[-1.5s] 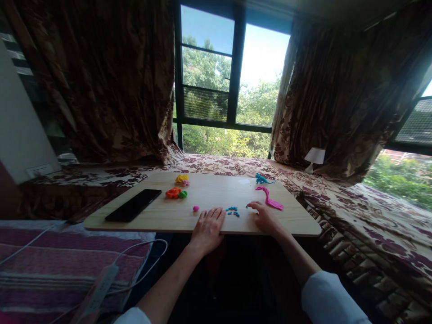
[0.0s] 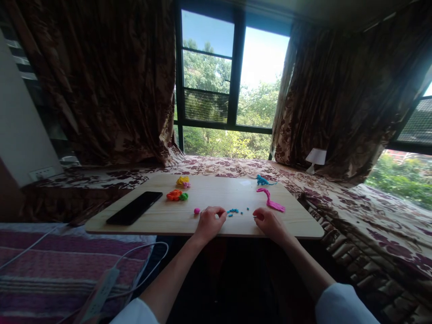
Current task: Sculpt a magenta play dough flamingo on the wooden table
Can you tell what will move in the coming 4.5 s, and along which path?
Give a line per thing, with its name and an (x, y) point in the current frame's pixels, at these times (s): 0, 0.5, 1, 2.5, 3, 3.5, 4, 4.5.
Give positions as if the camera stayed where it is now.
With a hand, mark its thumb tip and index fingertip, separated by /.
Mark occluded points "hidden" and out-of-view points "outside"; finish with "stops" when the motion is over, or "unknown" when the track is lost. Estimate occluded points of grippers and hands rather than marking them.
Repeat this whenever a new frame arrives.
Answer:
left hand: (227, 213)/(228, 215) (226, 216)/(227, 219) (226, 216)/(227, 219) (226, 217)/(228, 219) (227, 217)/(228, 219) (226, 217)/(228, 219) (227, 215)/(227, 217) (241, 213)/(241, 212)
right hand: (257, 217)/(252, 216) (264, 245)/(251, 223) (262, 244)/(252, 221) (258, 248)/(248, 226) (256, 256)/(247, 228) (268, 227)/(258, 211) (250, 213)/(241, 205) (242, 214)/(239, 211)

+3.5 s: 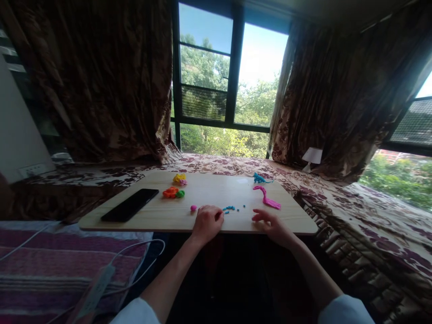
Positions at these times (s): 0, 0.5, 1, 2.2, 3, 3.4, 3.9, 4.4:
tiny blue dough piece: (238, 210) (238, 210) (236, 208) hidden hidden hidden (250, 217) (249, 208)
left hand: (223, 214)/(224, 216) (223, 212)/(224, 214) (237, 210)/(238, 209) (221, 212)/(221, 216) stops
right hand: (264, 223)/(254, 209) (247, 210)/(237, 202) (238, 210)/(235, 208) (254, 237)/(247, 220) (252, 250)/(245, 227) (257, 244)/(250, 220) (265, 236)/(251, 210) (258, 215)/(247, 199)

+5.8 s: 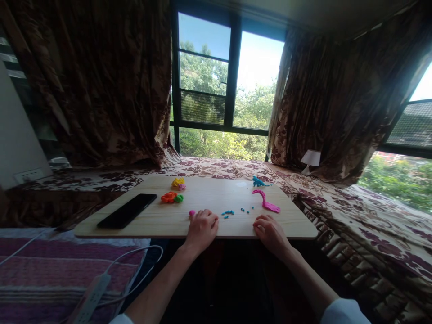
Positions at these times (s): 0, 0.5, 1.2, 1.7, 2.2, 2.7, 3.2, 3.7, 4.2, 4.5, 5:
tiny blue dough piece: hidden hidden hidden hidden hidden hidden hidden (231, 206) (241, 202) (235, 203) (245, 208)
left hand: (219, 219)/(220, 221) (217, 222)/(220, 222) (217, 223)/(221, 221) (217, 223)/(221, 221) (218, 223)/(221, 222) (217, 223)/(221, 221) (217, 221)/(220, 216) (231, 210)/(232, 205) (225, 205)/(228, 202) (237, 202)/(238, 206) (232, 206)/(233, 210)
right hand: (258, 226)/(255, 227) (257, 241)/(250, 226) (260, 254)/(256, 231) (259, 248)/(253, 226) (251, 241)/(244, 217) (265, 232)/(253, 220) (234, 211)/(235, 212) (235, 206)/(232, 206) (243, 203)/(240, 201) (238, 205)/(235, 203) (247, 210)/(245, 211)

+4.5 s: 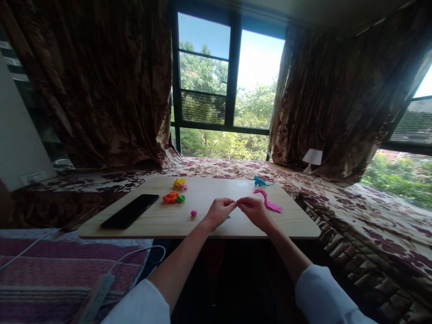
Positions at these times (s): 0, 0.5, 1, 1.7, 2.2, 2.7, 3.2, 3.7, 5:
tiny blue dough piece: (236, 203) (247, 207) (249, 216) (249, 216) (249, 216) (249, 216) (249, 216) (249, 216) hidden
left hand: (239, 202)/(240, 206) (234, 207)/(235, 210) (221, 218)/(221, 222) (219, 219)/(220, 224) (218, 219)/(220, 224) (218, 219)/(220, 223) (218, 220)/(219, 224) (183, 205)/(185, 206) (191, 206)/(194, 208)
right hand: (240, 205)/(237, 203) (249, 210)/(247, 211) (257, 233)/(254, 231) (252, 251)/(250, 231) (252, 254)/(252, 231) (262, 252)/(256, 230) (268, 249)/(257, 227) (263, 236)/(254, 238) (225, 212)/(222, 212)

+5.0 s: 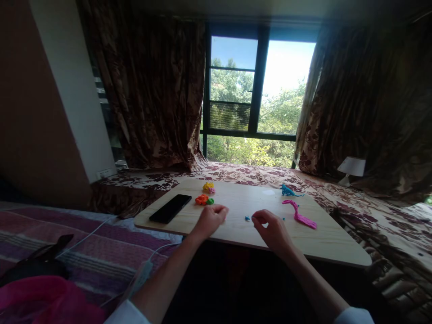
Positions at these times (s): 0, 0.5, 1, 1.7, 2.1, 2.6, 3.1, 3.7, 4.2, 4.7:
left hand: (225, 209)/(227, 211) (186, 204)/(176, 199) (168, 202)/(166, 194) (165, 198)/(171, 188) (151, 210)/(160, 198) (154, 211)/(163, 199) (163, 213)/(172, 200) (154, 211)/(162, 201) (164, 211)/(173, 200) (155, 212)/(164, 202)
right hand: (258, 219)/(255, 219) (275, 227)/(273, 226) stops

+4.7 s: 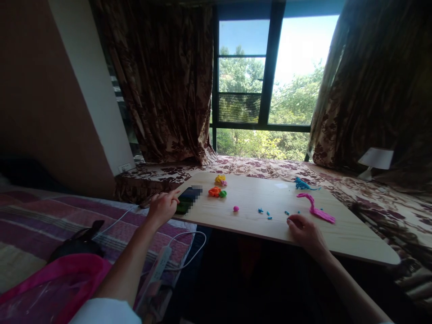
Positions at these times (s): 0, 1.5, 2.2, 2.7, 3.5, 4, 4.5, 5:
left hand: (173, 201)/(180, 192) (235, 207)/(236, 207) stops
right hand: (290, 221)/(288, 220) (326, 254)/(312, 231) (313, 246)/(301, 223) (309, 242)/(300, 221) (314, 238)/(299, 221) (299, 223)/(296, 226) (312, 230)/(306, 234) (315, 247)/(298, 230)

